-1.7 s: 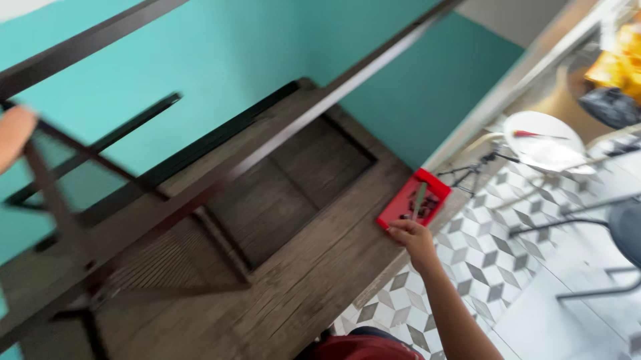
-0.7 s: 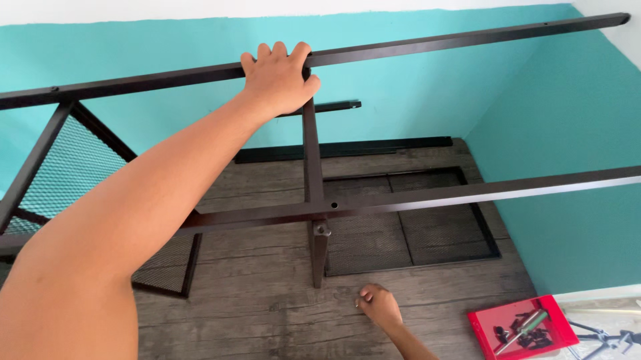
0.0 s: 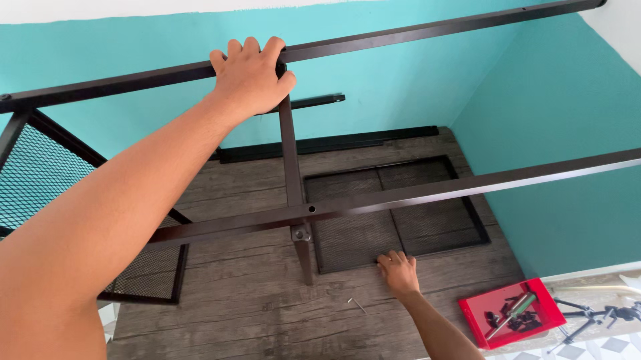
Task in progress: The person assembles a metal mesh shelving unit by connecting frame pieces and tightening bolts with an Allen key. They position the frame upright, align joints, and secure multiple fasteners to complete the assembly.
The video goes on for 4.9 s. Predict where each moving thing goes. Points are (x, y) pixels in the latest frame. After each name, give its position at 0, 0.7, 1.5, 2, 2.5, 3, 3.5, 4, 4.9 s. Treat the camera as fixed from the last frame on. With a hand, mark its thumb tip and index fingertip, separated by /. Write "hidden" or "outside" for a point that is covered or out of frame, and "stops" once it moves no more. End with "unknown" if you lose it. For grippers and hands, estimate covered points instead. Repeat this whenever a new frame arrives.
black mesh shelf panel: (296, 190) (296, 190) (297, 180) (270, 188) (312, 215) (404, 223) (411, 213) (409, 208) (407, 207)
dark metal shelving frame: (302, 212) (306, 210) (328, 200) (319, 197) (322, 205) (288, 223) (295, 232) (299, 242) (293, 230)
left hand: (285, 79)/(277, 50) (287, 80)/(277, 51) (268, 70)/(276, 56) (258, 64)/(269, 54) (263, 67)/(272, 57) (260, 73)/(268, 60) (266, 75)/(271, 67) (269, 80)/(274, 72) (269, 74)/(271, 65)
right hand: (381, 265)/(381, 260) (345, 279)/(317, 303) (310, 260)/(305, 253) (314, 257)/(308, 255) (371, 237)/(372, 237) (439, 245)/(447, 238) (441, 239)/(448, 230) (436, 226)/(441, 225) (445, 225)/(444, 234)

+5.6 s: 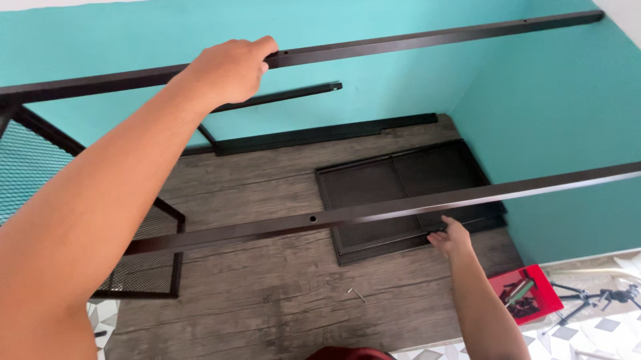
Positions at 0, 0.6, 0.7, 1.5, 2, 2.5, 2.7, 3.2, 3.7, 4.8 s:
small silver Allen key: (357, 294) (357, 294) (357, 294) (357, 294) (357, 294) (357, 294) (357, 294) (357, 294) (350, 291) (289, 310)
black mesh shelf panel: (406, 197) (388, 207) stops
dark metal shelving frame: (304, 221) (304, 214) (305, 215) (304, 207) (259, 224) (266, 229) (235, 235) (308, 225) (302, 211) (203, 253)
left hand: (261, 67)/(266, 57) (258, 70)/(257, 61) (258, 74)/(256, 61) outside (28, 275)/outside (20, 252)/outside outside outside (33, 309)/outside (14, 300)/outside
right hand: (442, 216)/(442, 227) (323, 241)/(316, 206) (326, 220)/(312, 184) (333, 209)/(324, 190) (342, 212)/(338, 195) (334, 254)/(344, 242) (383, 276)/(410, 272) (358, 299)/(364, 288) (353, 295)/(358, 293) (287, 314)/(290, 306)

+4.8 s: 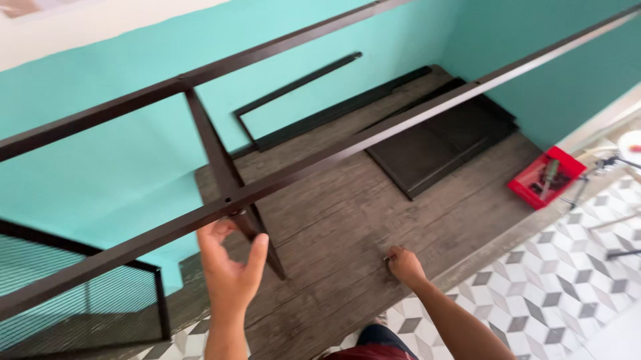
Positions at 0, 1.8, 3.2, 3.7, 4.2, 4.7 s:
small silver Allen key: (387, 258) hidden hidden (386, 193) (285, 94) (219, 30)
dark metal shelving frame: (471, 89) hidden (510, 65) (497, 76) (499, 67) (531, 76)
right hand: (390, 259)/(388, 253) (451, 218)/(451, 216) (423, 215)/(418, 213) (393, 200)/(358, 204) (332, 116)/(317, 123) (229, 33)/(223, 37)

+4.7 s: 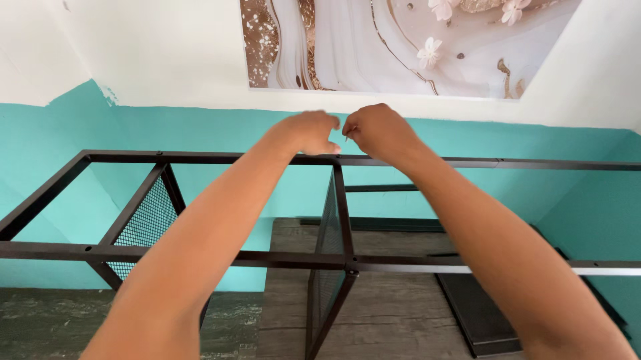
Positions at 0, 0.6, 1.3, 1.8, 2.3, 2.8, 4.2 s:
small silver Allen key: (347, 137) (338, 146) (340, 153) (341, 152) (340, 153) (347, 150) (350, 150)
dark metal shelving frame: (606, 267) (591, 252) (589, 263) (588, 262) (592, 262) (598, 262) (588, 262)
left hand: (337, 157)/(336, 133) (332, 154)/(331, 160) (330, 156)/(325, 165) stops
right hand: (352, 138)/(348, 138) (343, 149)/(342, 148) (346, 151)/(347, 149) (349, 149)/(350, 152) (348, 150)/(347, 151) (361, 154)/(342, 149) (364, 152)/(355, 144)

